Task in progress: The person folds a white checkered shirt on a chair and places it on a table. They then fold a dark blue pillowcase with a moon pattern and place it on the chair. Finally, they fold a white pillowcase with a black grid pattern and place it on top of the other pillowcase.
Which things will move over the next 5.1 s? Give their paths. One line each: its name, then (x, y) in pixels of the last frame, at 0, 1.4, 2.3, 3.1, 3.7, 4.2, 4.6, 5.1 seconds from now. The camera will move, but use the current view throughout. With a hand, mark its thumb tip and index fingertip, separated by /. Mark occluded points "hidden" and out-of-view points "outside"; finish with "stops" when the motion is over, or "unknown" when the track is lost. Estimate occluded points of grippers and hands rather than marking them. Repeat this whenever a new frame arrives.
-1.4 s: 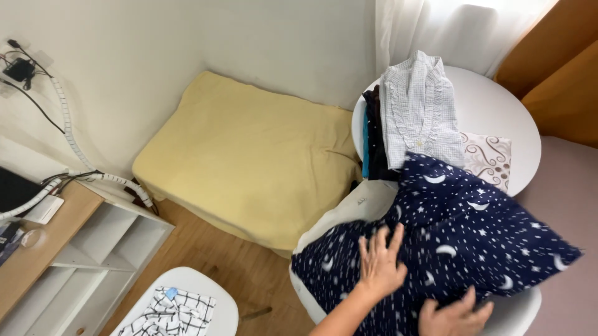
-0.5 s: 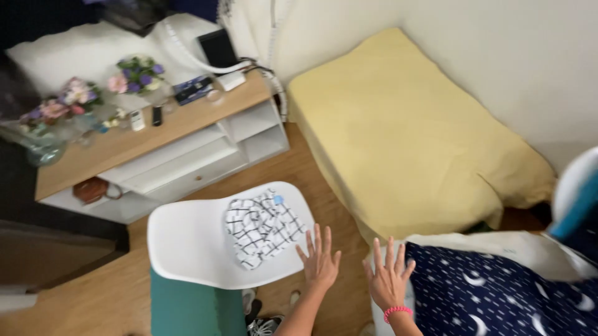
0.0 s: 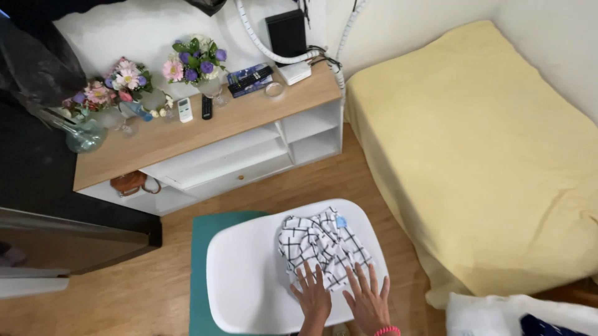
white pillowcase with black grid: (310, 247) (354, 271) outside outside outside outside outside outside
left hand: (328, 292)/(317, 264) (327, 232)/(323, 242) outside outside outside/(582, 334) outside/(579, 326) outside outside
right hand: (344, 291)/(348, 264) (397, 255)/(398, 247) outside outside outside outside outside outside

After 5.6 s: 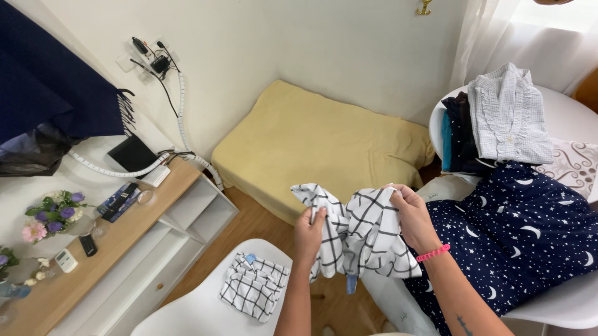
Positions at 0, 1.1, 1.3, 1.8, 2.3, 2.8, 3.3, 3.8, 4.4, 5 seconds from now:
navy moon-and-star pillow: (505, 239) (505, 239) (505, 239) (505, 239) (505, 239) (505, 239) outside (588, 190) outside (266, 152)
white pillowcase with black grid: (357, 233) (364, 234) (362, 228) (356, 224) (355, 233) (398, 234) (408, 228) (410, 226) (419, 234) (296, 264)
left hand: (325, 210)/(329, 218) (295, 227)/(293, 224) (274, 227)/(273, 221) (269, 220)/(279, 216) (275, 204)/(284, 202) (423, 184)/(412, 175) (502, 197)/(480, 180) (514, 204)/(487, 188) (433, 167)/(435, 163) (261, 155)/(261, 144)
right hand: (390, 192)/(382, 192) (446, 155)/(437, 152) (459, 152)/(451, 152) (447, 171)/(441, 165) (437, 197)/(436, 200) (457, 224)/(463, 217) (526, 233)/(580, 246) (531, 239)/(567, 252) (523, 202)/(530, 190) (345, 149)/(353, 138)

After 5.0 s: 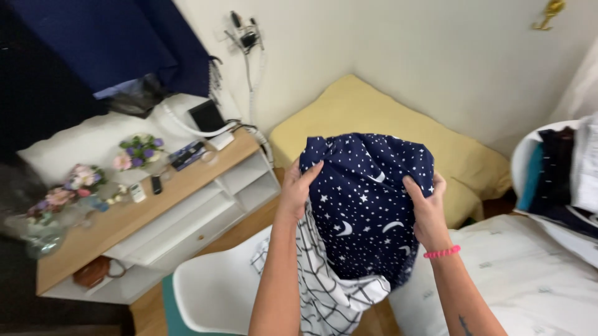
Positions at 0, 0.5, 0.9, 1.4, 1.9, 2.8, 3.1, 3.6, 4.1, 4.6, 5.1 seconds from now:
navy moon-and-star pillow: (364, 205) (279, 212) (272, 210) (291, 227) (292, 232) (295, 236) (300, 236) (296, 233) (300, 243) (300, 243) (296, 252)
white pillowcase with black grid: (327, 285) (261, 259) (251, 254) (246, 230) (243, 243) (265, 138) (292, 178) (296, 197) (295, 201) (285, 199) (299, 193)
left hand: (320, 164)/(322, 153) (248, 191)/(253, 195) (231, 188)/(231, 196) (280, 220)/(278, 220) (245, 201)/(247, 191) (254, 74)/(250, 77) (291, 161)/(291, 166) (294, 201)/(286, 189) (301, 201)/(301, 198) (263, 194)/(261, 197) (294, 183)/(295, 193)
right hand: (409, 179)/(420, 170) (310, 218)/(311, 198) (305, 222)/(300, 216) (297, 229)/(293, 188) (307, 222)/(302, 206) (306, 236)/(303, 210) (309, 234)/(309, 202) (301, 230)/(300, 206) (300, 214)/(318, 202) (325, 205)/(328, 209) (291, 221)/(301, 202)

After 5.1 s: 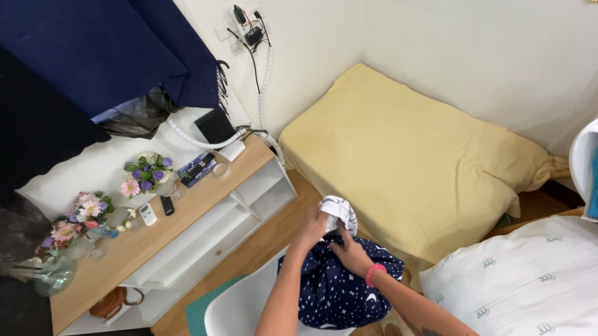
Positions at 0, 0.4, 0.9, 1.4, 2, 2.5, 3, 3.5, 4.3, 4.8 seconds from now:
navy moon-and-star pillow: (341, 285) (338, 272) (346, 277) (343, 274) (344, 275) (346, 267) (351, 265) (350, 261) (352, 273) (353, 269)
white pillowcase with black grid: (336, 215) (341, 220) (344, 222) (330, 221) (328, 235) (336, 225) (345, 225) (326, 224) (333, 238) (326, 236)
left hand: (332, 206)/(331, 215) (288, 214)/(287, 215) (328, 236)/(329, 231) (306, 214)/(311, 204) (292, 254)/(298, 243) (311, 253)/(310, 233) (350, 251)/(344, 237) (307, 241)/(307, 229) (332, 271)/(328, 266) (359, 267)/(327, 227)
right hand: (330, 246)/(337, 223) (356, 224)/(378, 216) (350, 236)/(366, 207) (355, 230)/(358, 230) (360, 227)/(366, 234) (358, 221)/(363, 216) (350, 254)/(363, 224) (362, 250)/(358, 232) (340, 249)/(341, 234) (347, 229)/(340, 238)

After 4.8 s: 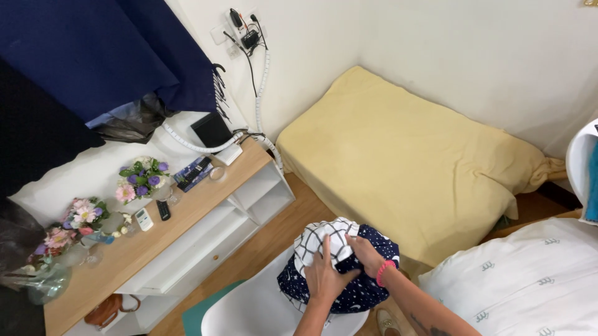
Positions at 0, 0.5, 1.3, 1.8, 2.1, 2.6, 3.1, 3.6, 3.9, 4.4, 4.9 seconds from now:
navy moon-and-star pillow: (350, 278) (341, 275) (342, 272) (342, 272) (342, 272) (342, 272) (342, 272) (349, 279) (347, 281) (314, 260) (324, 257)
white pillowcase with black grid: (324, 243) (324, 239) (342, 234) (334, 232) (330, 225) (332, 225) (341, 234) (335, 247) (342, 244) (331, 228) (337, 225)
left hand: (357, 274)/(325, 233) (320, 252)/(317, 247) (320, 252)/(310, 250) (314, 260)/(306, 258) (313, 262)/(303, 258) (312, 258)/(300, 255) (322, 263)/(315, 250) (325, 289)/(325, 279) (319, 280)/(310, 269) (310, 253)/(302, 242) (340, 262)/(343, 244)
right hand: (345, 235)/(338, 244) (361, 222)/(352, 220) (405, 245)/(402, 241) (385, 186)/(372, 188) (369, 168)/(356, 173) (381, 190)/(372, 192) (386, 232)/(386, 233) (347, 249)/(343, 237) (370, 240)/(374, 226) (350, 273)/(349, 252) (336, 264)/(336, 241)

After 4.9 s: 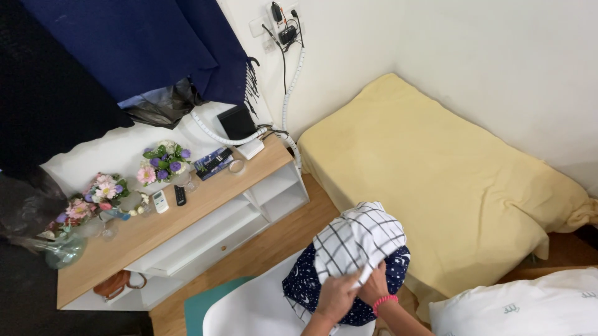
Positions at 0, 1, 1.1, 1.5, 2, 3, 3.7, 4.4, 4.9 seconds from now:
navy moon-and-star pillow: (350, 285) (356, 304) (358, 306) (362, 307) (353, 300) (362, 305) (360, 311) outside (418, 286)
white pillowcase with black grid: (358, 243) (354, 254) (356, 255) (355, 259) (355, 252) (358, 251) (361, 255) (346, 272) (336, 246)
left hand: (360, 285)/(365, 266) (313, 273)/(311, 283) (317, 277)/(310, 285) (324, 284)/(310, 274) (296, 242)/(307, 237) (330, 262)/(343, 262) (328, 261)/(346, 252) (309, 285)/(316, 271) (297, 295)/(312, 279)
right hand: (350, 282)/(354, 258) (366, 271)/(365, 267) (363, 275)/(364, 265) (365, 280)/(369, 264) (373, 288)/(375, 272) (367, 290)/(366, 281) (415, 246)/(403, 249) (400, 273)/(389, 274) (339, 281)/(329, 275)

